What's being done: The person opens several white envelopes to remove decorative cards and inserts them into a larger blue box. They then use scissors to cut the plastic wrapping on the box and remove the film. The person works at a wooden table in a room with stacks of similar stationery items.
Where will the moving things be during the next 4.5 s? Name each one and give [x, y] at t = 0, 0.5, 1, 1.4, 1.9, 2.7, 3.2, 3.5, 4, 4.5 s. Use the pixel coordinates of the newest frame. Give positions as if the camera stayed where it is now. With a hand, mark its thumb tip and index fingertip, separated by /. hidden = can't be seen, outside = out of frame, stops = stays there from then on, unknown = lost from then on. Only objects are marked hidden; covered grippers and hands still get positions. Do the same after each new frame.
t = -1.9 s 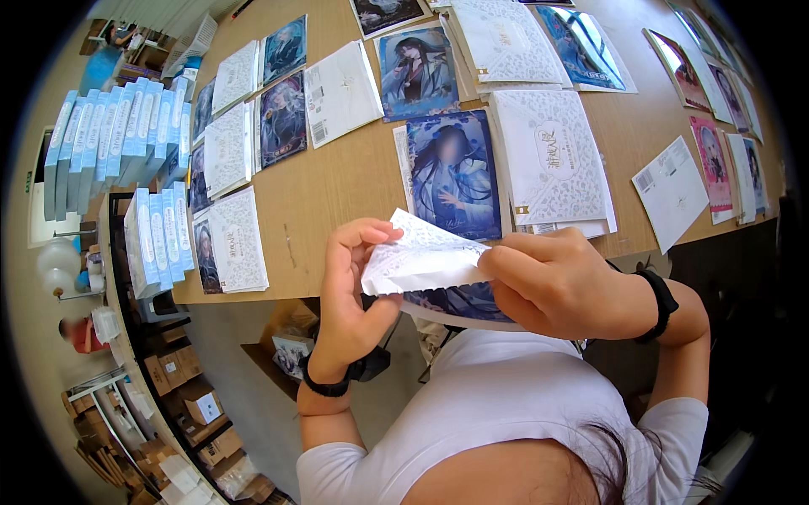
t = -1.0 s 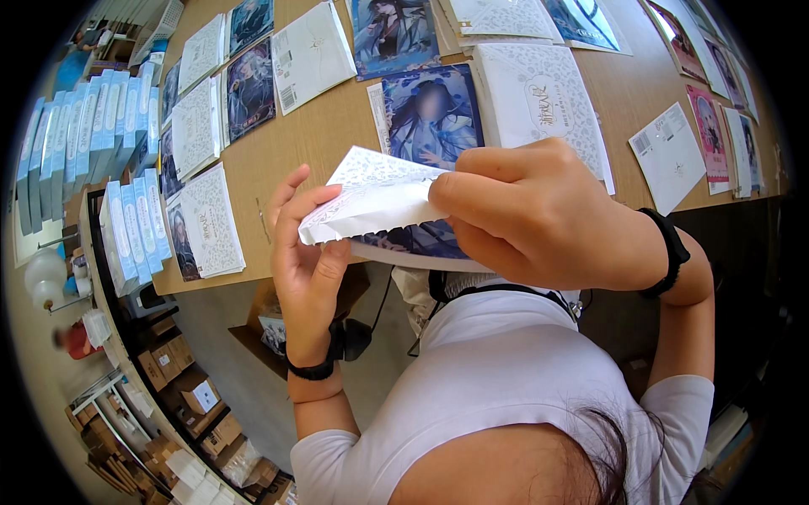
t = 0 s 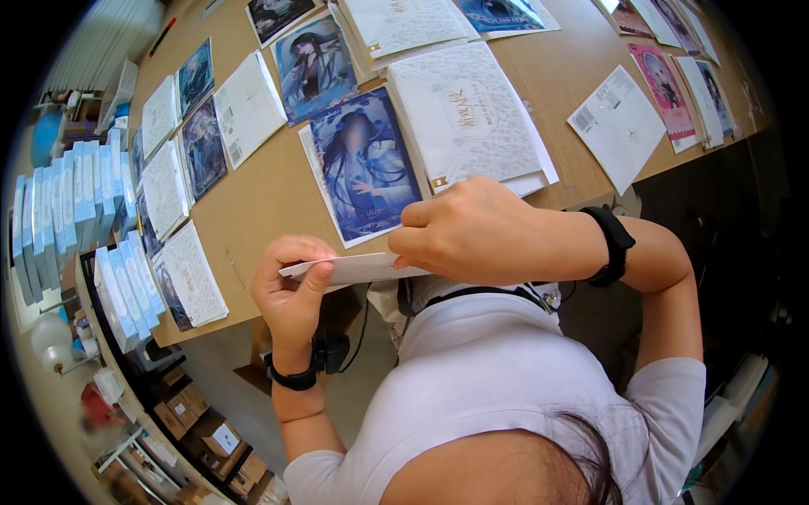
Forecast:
white patterned envelope with blue card: [367, 268] [443, 297] [483, 126] [465, 125] [471, 110] stops
white patterned envelope with green card: [618, 128] [618, 128] [618, 128] [618, 128] [620, 120] [467, 197] [424, 274] [432, 272] [432, 278] [436, 280]
left hand: [328, 264]/[317, 256] [320, 310]/[333, 288] [339, 230]/[329, 203] [356, 238]/[357, 220] [346, 230]/[349, 216] [398, 217]/[366, 148] [390, 278]/[357, 235] [386, 251]/[377, 225] [404, 247]/[412, 221] [419, 249]/[419, 229]
right hand: [413, 267]/[420, 251] [533, 306]/[502, 296] [523, 189]/[499, 170] [473, 204]/[461, 167] [587, 182]/[600, 126] [539, 264]/[517, 261] [471, 216]/[448, 198] [447, 228]/[441, 218] [444, 214]/[438, 209] [437, 224]/[436, 217]

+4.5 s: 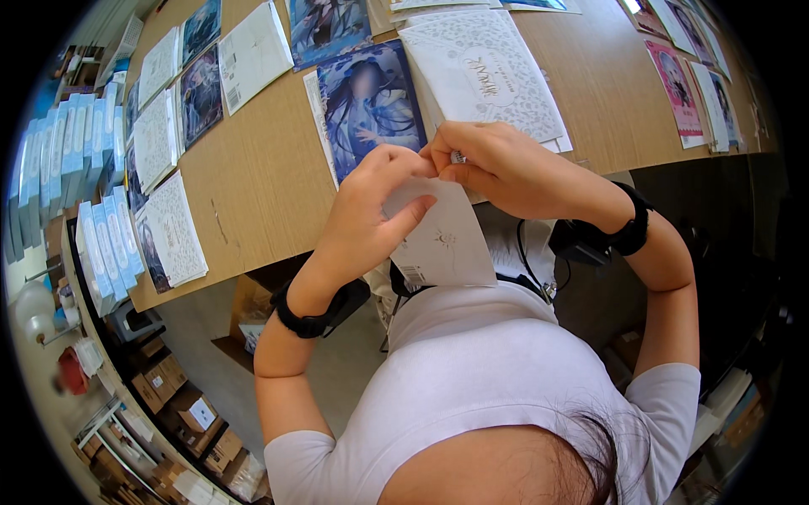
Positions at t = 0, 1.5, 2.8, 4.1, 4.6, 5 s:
white patterned envelope with green card: [442, 234] [433, 238] [429, 243] [455, 240] [445, 240] [445, 241]
left hand: [425, 201]/[428, 177] [421, 209]/[415, 202] [399, 223]/[392, 220] [405, 205]/[389, 208] [387, 205]/[370, 212] [404, 209]/[387, 213]
right hand: [448, 173]/[447, 166] [468, 234]/[457, 221] [465, 260]/[455, 247] [482, 253]/[473, 248] [479, 248]/[454, 241] [492, 254]/[477, 249]

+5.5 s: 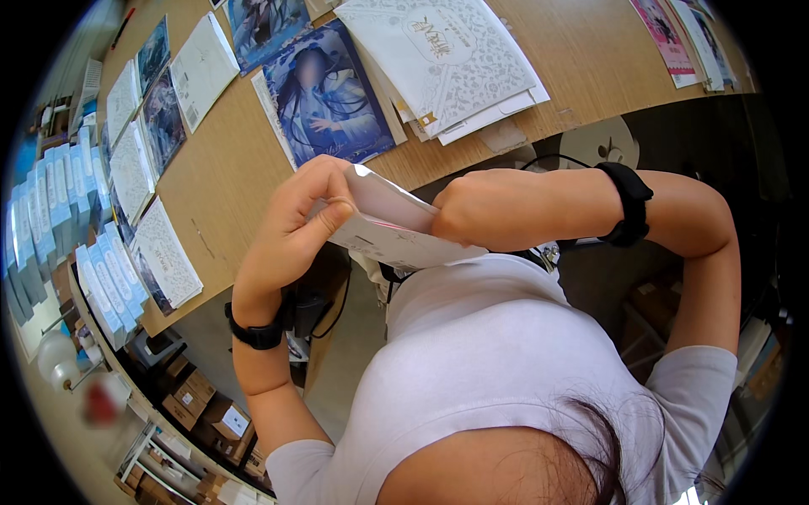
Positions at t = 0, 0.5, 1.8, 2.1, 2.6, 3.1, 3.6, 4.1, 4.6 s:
white patterned envelope with green card: [396, 227] [395, 230] [388, 227] [384, 229] [352, 223] [342, 224] [305, 219] [319, 220] [318, 207]
left hand: [350, 206]/[337, 210] [349, 213]/[333, 218] [349, 212]/[336, 218] [345, 211]/[333, 218] [300, 198]/[291, 212] [272, 202]/[264, 217] [205, 200]/[216, 211] [235, 211]/[227, 222] [230, 211]/[216, 223]
right hand: [472, 239]/[468, 231] [477, 226]/[466, 224] [481, 233]/[474, 231] [475, 237]/[459, 233] [467, 218]/[440, 210] [456, 217]/[435, 204] [444, 210]/[431, 196] [452, 184]/[435, 165] [448, 163]/[432, 149]

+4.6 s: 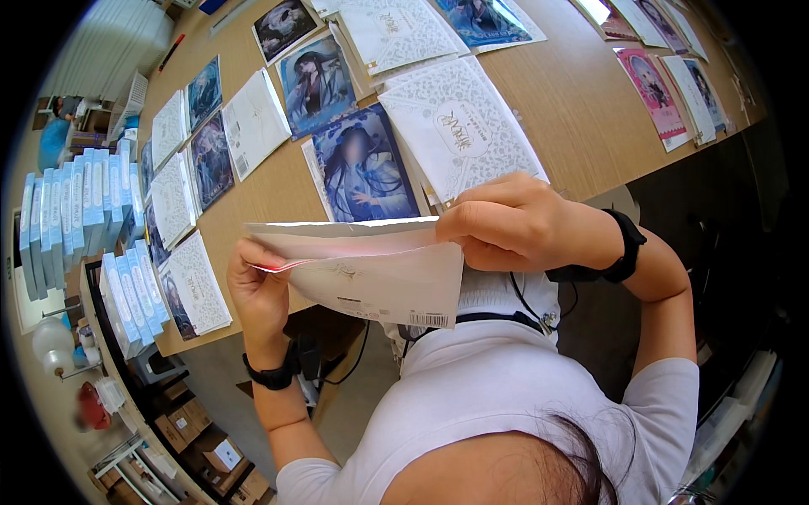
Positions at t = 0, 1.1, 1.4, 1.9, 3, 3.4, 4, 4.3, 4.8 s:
white patterned envelope with green card: [364, 270] [379, 285] [354, 281] [321, 289] [333, 259] [434, 187] [528, 51] [480, 57] [382, 89]
left hand: [284, 262]/[269, 269] [328, 273]/[321, 271] [319, 281]/[309, 298] [296, 307]/[289, 320] [308, 297]/[305, 300] [359, 234]/[345, 226] [403, 122]/[414, 72] [380, 136]/[381, 91] [339, 163]/[320, 134]
right hand: [464, 246]/[453, 237] [455, 278]/[422, 279] [429, 278]/[387, 274] [396, 268]/[330, 265] [410, 243]/[350, 233] [532, 174]/[495, 149] [633, 58]/[605, 17] [611, 77]/[577, 40] [528, 111]/[462, 77]

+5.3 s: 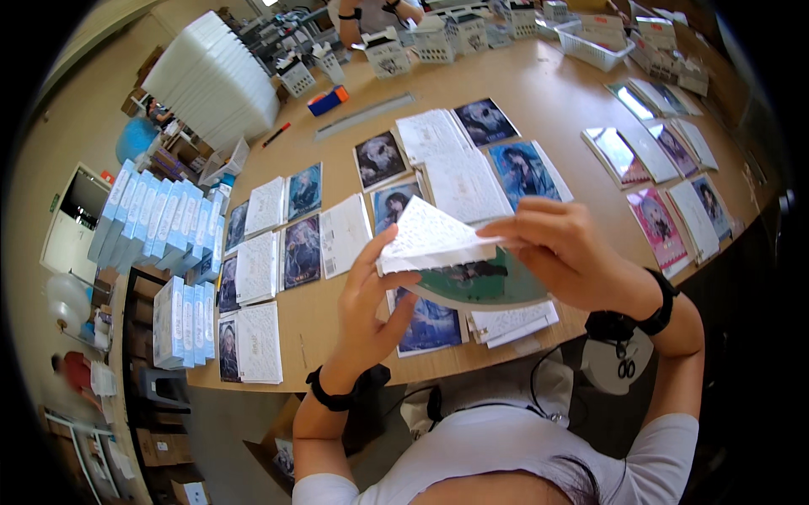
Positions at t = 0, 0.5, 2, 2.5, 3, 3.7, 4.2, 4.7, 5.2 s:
white patterned envelope with green card: [455, 255] [457, 259] [448, 261] [450, 261] [443, 262] [436, 281] [462, 325] [492, 341] [499, 345]
right hand: [520, 246]/[489, 233] [523, 248]/[499, 237] [514, 253]/[482, 241] [512, 254]/[491, 246] [510, 258]/[490, 249] [505, 274]/[486, 266] [492, 300]/[475, 286] [521, 314]/[484, 314] [510, 324]/[491, 317]

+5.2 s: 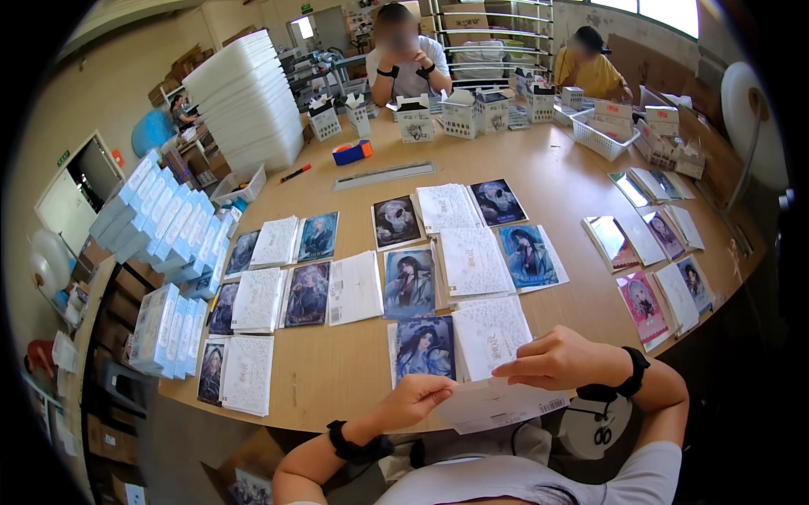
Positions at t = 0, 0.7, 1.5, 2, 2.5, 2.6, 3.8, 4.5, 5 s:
white patterned envelope with green card: [499, 401] [568, 374] [663, 157] [648, 184] [651, 177] [651, 177] hidden hidden hidden
left hand: [450, 392]/[458, 390] [436, 376]/[441, 362] [347, 284]/[331, 273] [356, 273]/[341, 261] [332, 305]/[317, 294] [315, 316]/[300, 304] [372, 406]/[372, 399] [474, 405]/[477, 394] [224, 398]/[216, 391]
right hand: [516, 381]/[500, 374] [629, 366]/[612, 356] [678, 177]/[679, 175] [656, 202]/[658, 203] [667, 172]/[669, 166] [668, 165]/[671, 160] [582, 383]/[584, 370] [535, 387]/[538, 353] [572, 363]/[572, 337]

